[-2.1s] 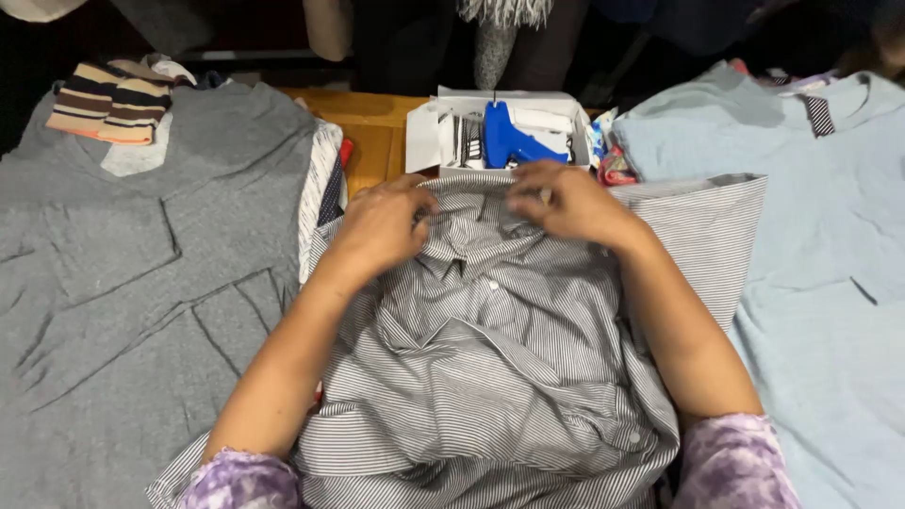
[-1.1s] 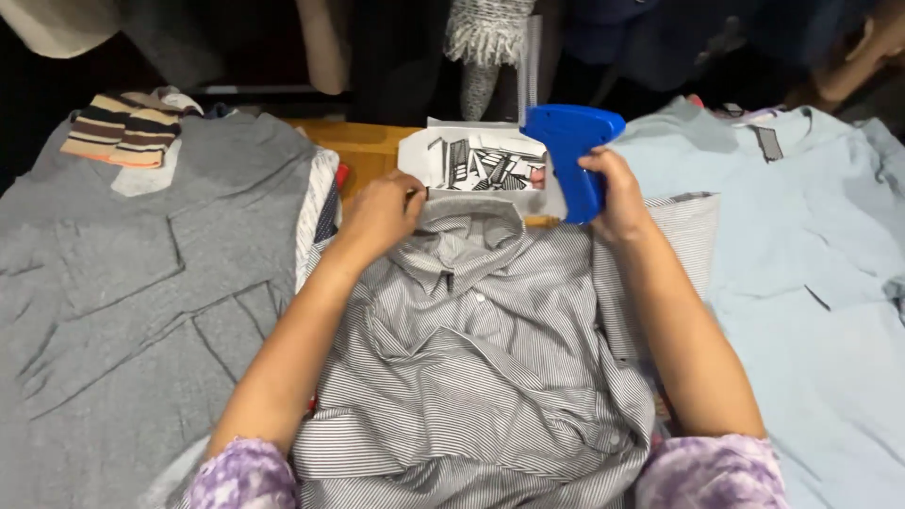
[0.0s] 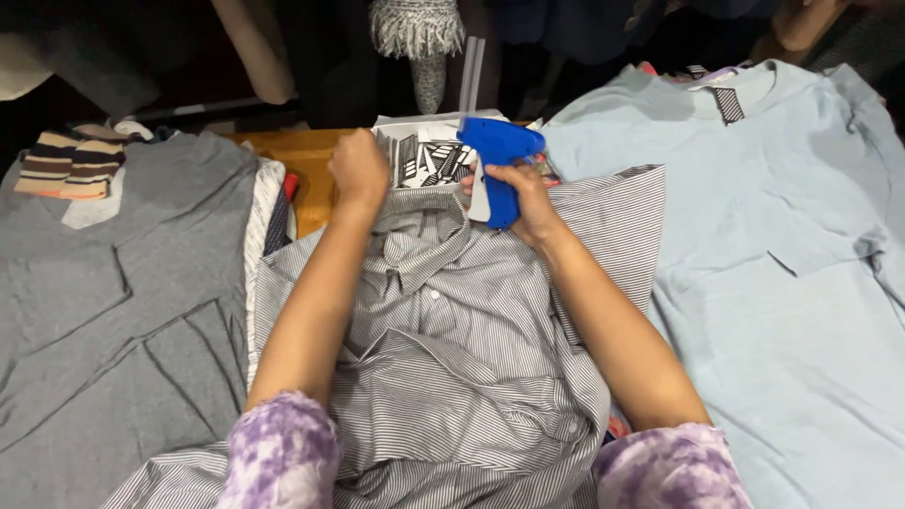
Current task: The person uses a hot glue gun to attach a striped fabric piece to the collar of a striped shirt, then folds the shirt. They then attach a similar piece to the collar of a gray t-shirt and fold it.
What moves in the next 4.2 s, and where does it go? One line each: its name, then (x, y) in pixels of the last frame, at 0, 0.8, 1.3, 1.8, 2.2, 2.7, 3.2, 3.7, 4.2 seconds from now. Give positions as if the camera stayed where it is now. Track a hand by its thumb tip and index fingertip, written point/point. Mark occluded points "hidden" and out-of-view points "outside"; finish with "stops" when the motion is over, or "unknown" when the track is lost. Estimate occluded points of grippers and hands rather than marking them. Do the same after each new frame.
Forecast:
blue tagging gun: (499, 156) (435, 210) (441, 216) (480, 216) (485, 220) (481, 235) stops
black-and-white striped tag: hidden (374, 229) (398, 243) (416, 247) (430, 250) (444, 253) stops
left hand: (368, 151)/(370, 149) (365, 232)/(357, 209) (387, 240)/(379, 221) (387, 216)/(388, 201) (389, 213)/(401, 206) (387, 208)/(397, 203) (389, 209)/(400, 193) (386, 213)/(397, 204) (385, 212)/(396, 200)
right hand: (483, 167)/(474, 163) (410, 211)/(413, 225) (421, 225)/(425, 220) (463, 234)/(461, 221) (472, 236)/(474, 225) (468, 252)/(470, 244) stops

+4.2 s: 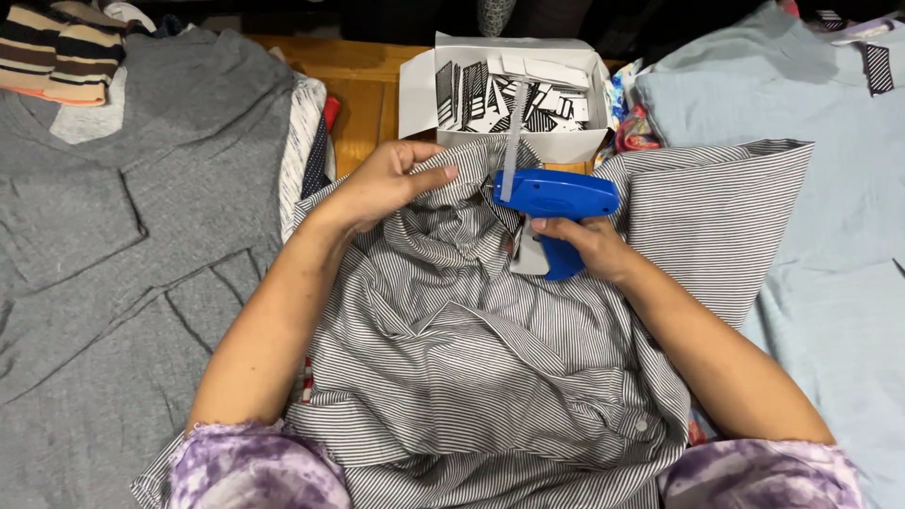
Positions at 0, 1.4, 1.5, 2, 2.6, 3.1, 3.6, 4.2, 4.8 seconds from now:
blue tagging gun: (554, 209) (553, 211) (553, 214) (552, 220) (563, 217) (563, 217) (562, 215) (564, 211) (523, 213)
left hand: (453, 171)/(465, 156) (457, 174)/(460, 143) (450, 173)/(451, 143) (468, 179)/(484, 162) (497, 182)/(494, 160) (502, 190)/(497, 164) (492, 181)/(494, 168) (438, 156)/(439, 146) (531, 212)/(524, 211)
right hand: (534, 224)/(530, 213) (527, 225)/(528, 216) (522, 224)/(526, 216) (506, 227)/(514, 212) (540, 204)/(511, 215) (545, 201)/(527, 230) (541, 201)/(528, 228) (524, 207)/(534, 225) (531, 223)/(546, 178)

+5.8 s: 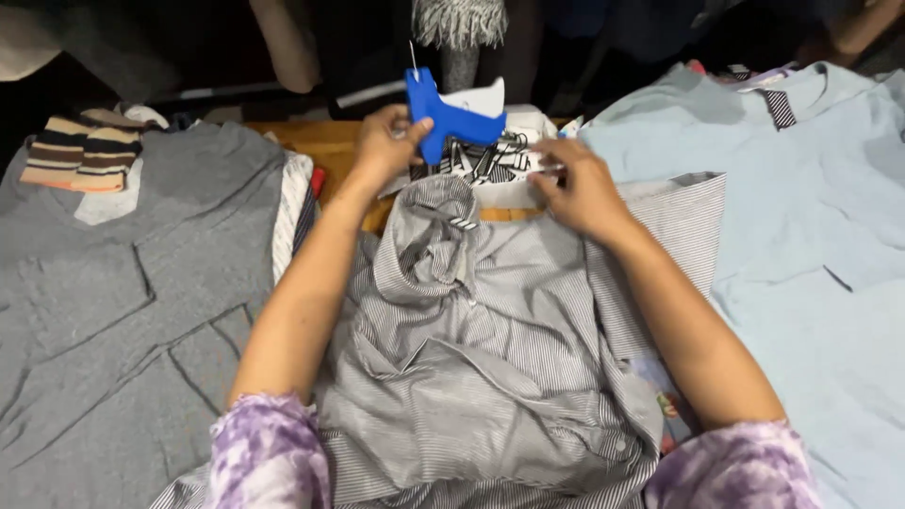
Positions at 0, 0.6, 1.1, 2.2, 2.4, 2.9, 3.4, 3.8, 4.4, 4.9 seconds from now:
gray striped button-up shirt: (467, 370) (462, 376) (474, 364) (472, 365) (468, 409) (469, 403) (469, 386) stops
blue tagging gun: (445, 120) (444, 163) stops
black-and-white striped tag: (462, 223) (462, 223) (473, 156) hidden hidden hidden (441, 188) (458, 209) (456, 244) (458, 248)
left hand: (431, 120)/(417, 115) (370, 208)/(370, 210) (283, 225)/(277, 227) (412, 314)/(418, 300) (416, 378)/(408, 359) (394, 274)/(378, 281) (361, 246)/(353, 181) (376, 206)/(371, 222) (384, 257)/(397, 230) (409, 246)/(425, 216)
right hand: (531, 179)/(530, 148) (562, 204)/(568, 187) (699, 189)/(705, 182) (543, 318)/(525, 309) (528, 372)/(522, 373) (530, 294)/(532, 286) (572, 217)/(571, 205) (520, 231)/(520, 216) (492, 254)/(489, 224) (464, 260)/(464, 236)

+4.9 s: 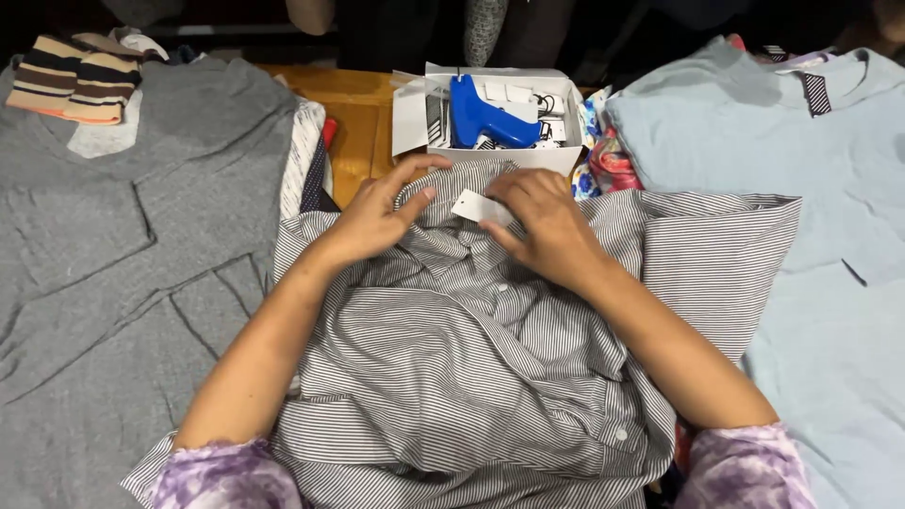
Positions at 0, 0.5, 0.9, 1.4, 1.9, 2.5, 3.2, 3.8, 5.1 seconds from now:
gray striped button-up shirt: (478, 349) (479, 350) (476, 350) (475, 351) (477, 345) (480, 336) (480, 333) (509, 331) (583, 298)
black-and-white striped tag: (482, 209) (471, 211) (453, 218) (450, 225) (460, 191) (471, 154) (442, 164) hidden (648, 119)
left hand: (432, 204)/(451, 172) (441, 217)/(453, 174) (434, 218)/(451, 171) (428, 218)/(472, 194) (401, 199)/(396, 179) (380, 168)/(371, 116) (406, 159)/(405, 139) (512, 87)/(501, 79) outside
right hand: (486, 223)/(488, 198) (490, 216)/(498, 225) (466, 278)/(471, 244) (495, 257)/(502, 233) (529, 209)/(532, 190) (562, 162)/(578, 145) (682, 168)/(688, 156) (895, 216)/(892, 203) outside

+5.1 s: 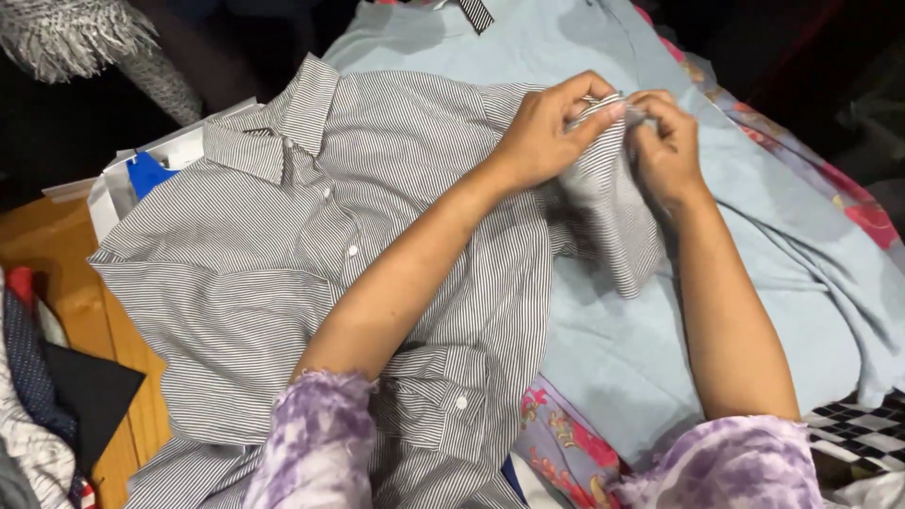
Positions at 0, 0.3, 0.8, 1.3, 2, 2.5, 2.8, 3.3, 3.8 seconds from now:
gray striped button-up shirt: (353, 311) (373, 319) (366, 345) (361, 327) (357, 327) (443, 242) (489, 255) (490, 255) (525, 171)
left hand: (622, 110)/(610, 114) (484, 186)/(441, 158) (135, 152)/(102, 124) (164, 251)/(122, 219) (191, 279)/(173, 275) (137, 100)/(41, 42) (335, 194)/(301, 174) (363, 160)/(326, 145) (345, 26)/outside
right hand: (636, 124)/(624, 122) (671, 115)/(667, 103) (521, 83)/(521, 85) (482, 153)/(513, 100) (488, 191)/(494, 172) outside (669, 153)/(678, 140) (644, 126)/(665, 109) unknown

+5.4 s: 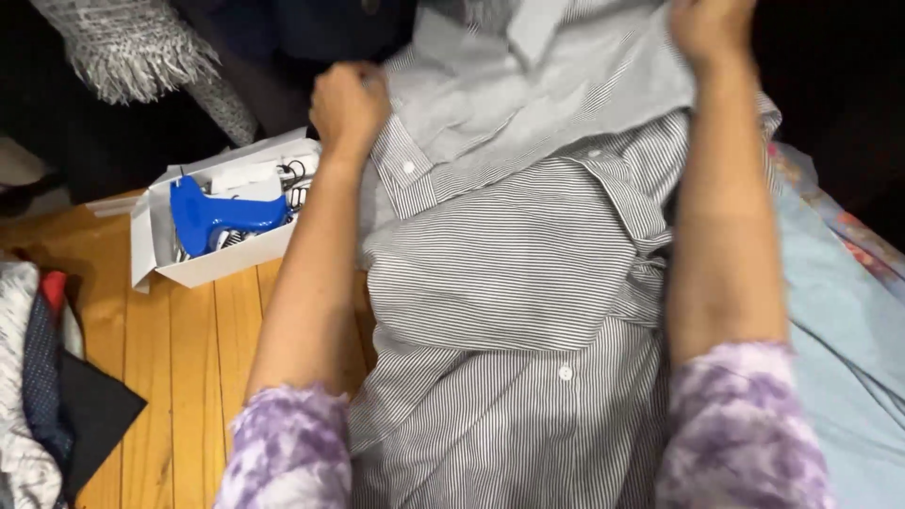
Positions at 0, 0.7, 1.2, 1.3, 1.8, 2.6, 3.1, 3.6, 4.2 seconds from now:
gray striped button-up shirt: (544, 254) (552, 260) (550, 268) (550, 271) (632, 296) (646, 332) (645, 331) (631, 317) (655, 309)
left hand: (379, 84)/(379, 76) (393, 201)/(391, 169) (421, 353)/(408, 348) (429, 362)/(414, 375) (558, 447)/(500, 467) (581, 507)/outside outside (707, 268)/(715, 229) (793, 217)/(801, 179)

